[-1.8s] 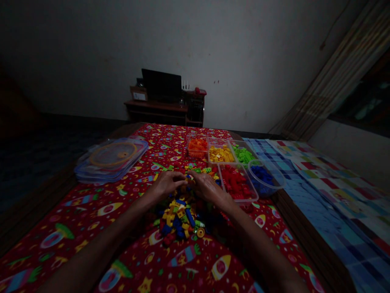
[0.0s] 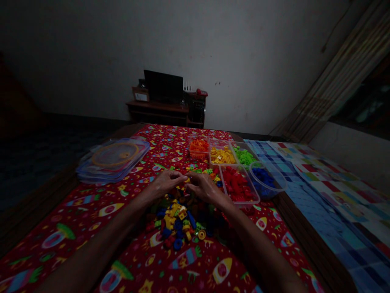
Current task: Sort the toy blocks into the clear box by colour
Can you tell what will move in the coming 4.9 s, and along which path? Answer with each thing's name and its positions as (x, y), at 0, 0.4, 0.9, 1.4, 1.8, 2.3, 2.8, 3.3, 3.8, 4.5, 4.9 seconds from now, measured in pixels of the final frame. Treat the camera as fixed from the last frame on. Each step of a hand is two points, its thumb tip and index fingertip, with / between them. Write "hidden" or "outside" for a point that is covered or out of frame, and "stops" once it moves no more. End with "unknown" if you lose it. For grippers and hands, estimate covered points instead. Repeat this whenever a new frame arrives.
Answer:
pile of mixed toy blocks: (186, 212) (186, 212) (183, 204) (188, 190) (190, 204) (189, 199) stops
small yellow block: (187, 180) (211, 154) hidden hidden hidden hidden hidden hidden hidden hidden hidden
yellow toy block: hidden hidden hidden hidden hidden (174, 175) (175, 173) (182, 173) (212, 159) hidden hidden
left hand: (188, 178)/(185, 187) (171, 167)/(169, 172) (155, 231)/(157, 190) (176, 203)/(179, 184) (190, 179)/(189, 165) (172, 175)/(174, 171) (177, 176)/(176, 173) (185, 173)/(183, 168) (175, 179)/(178, 177) (172, 184)/(175, 182) (175, 182)/(176, 184)
right hand: (185, 186)/(181, 181) (210, 157)/(208, 157) (191, 216)/(185, 198) (183, 209)/(179, 202) (200, 180)/(194, 174) (186, 183)/(181, 180) (190, 181)/(184, 178) (184, 176)/(176, 171) (213, 161)/(210, 158) (186, 195)/(187, 196) (184, 196)/(185, 197)

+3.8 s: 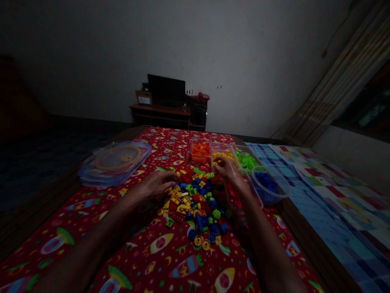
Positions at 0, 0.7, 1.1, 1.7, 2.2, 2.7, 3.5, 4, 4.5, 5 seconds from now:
yellow toy block: hidden (175, 184) (175, 183) (185, 185) (202, 167) hidden hidden hidden hidden hidden
yellow toy block: hidden hidden hidden hidden hidden (178, 195) (185, 186) (208, 162) hidden hidden
left hand: (177, 183)/(180, 180) (174, 188)/(177, 186) (177, 186)/(178, 187) (187, 181)/(183, 188) (184, 178)/(182, 182) (175, 200)/(177, 195) (183, 188)/(181, 193) (173, 175)/(171, 178) (156, 189)/(160, 185) (167, 186)/(166, 182)
right hand: (215, 165)/(212, 161) (188, 200)/(189, 201) (186, 200)/(187, 201) (188, 189)/(180, 177) (203, 171)/(201, 169) (212, 165)/(207, 163) (187, 190)/(184, 178) (208, 165)/(207, 160) (192, 186)/(186, 184) (179, 195)/(176, 195)

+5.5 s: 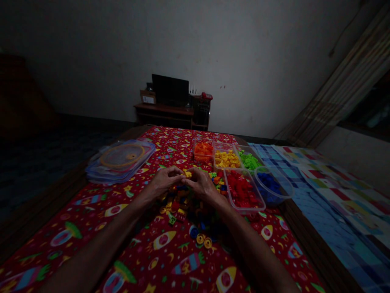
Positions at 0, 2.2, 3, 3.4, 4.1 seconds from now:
left hand: (188, 175)/(183, 178) (168, 175)/(171, 173) (175, 178)/(179, 169) stops
right hand: (182, 180)/(184, 175) (227, 153)/(221, 151) (204, 150)/(198, 150) (197, 145)/(197, 141) (216, 167)/(210, 166)

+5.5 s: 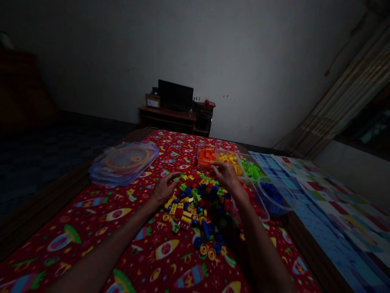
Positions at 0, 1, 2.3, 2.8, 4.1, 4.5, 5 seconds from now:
left hand: (179, 180)/(181, 174) (179, 179)/(183, 177) (182, 171)/(182, 173) (183, 174)/(181, 175) (187, 179)/(192, 174) (192, 174)/(193, 169) (197, 178)/(198, 175)
right hand: (211, 167)/(207, 168) (198, 184)/(199, 185) (219, 167)/(217, 163) (221, 166)/(218, 165) (200, 169)/(197, 169) (202, 168)/(199, 167) (204, 177)/(201, 174)

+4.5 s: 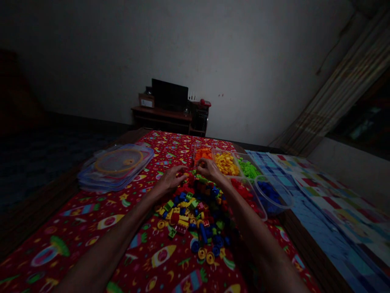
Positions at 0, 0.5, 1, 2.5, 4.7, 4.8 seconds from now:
yellow toy piece: (186, 175) (193, 178) (195, 181) (230, 158) hidden hidden
left hand: (188, 176)/(189, 171) (194, 180)/(195, 177) (196, 178)/(198, 171) (191, 167)/(191, 166) unknown
right hand: (198, 169)/(195, 168) (201, 179)/(197, 176) (200, 179)/(195, 177) (230, 159)/(227, 156) (194, 205)/(190, 201) (194, 206)/(187, 200)

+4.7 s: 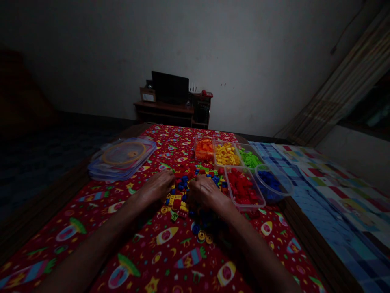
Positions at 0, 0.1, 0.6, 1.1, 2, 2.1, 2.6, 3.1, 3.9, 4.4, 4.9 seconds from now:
yellow rectangular block: hidden (173, 190) (178, 181) (191, 178) hidden hidden hidden hidden hidden hidden hidden
right hand: (194, 192)/(191, 189) (194, 193)/(188, 188) (194, 190)/(191, 186) (192, 182)/(189, 177) (222, 151)/(221, 147) (207, 164)/(204, 162) (192, 186)/(190, 184) (191, 186)/(188, 184) (195, 178)/(189, 171) (195, 177)/(191, 170) (192, 175)/(187, 172)

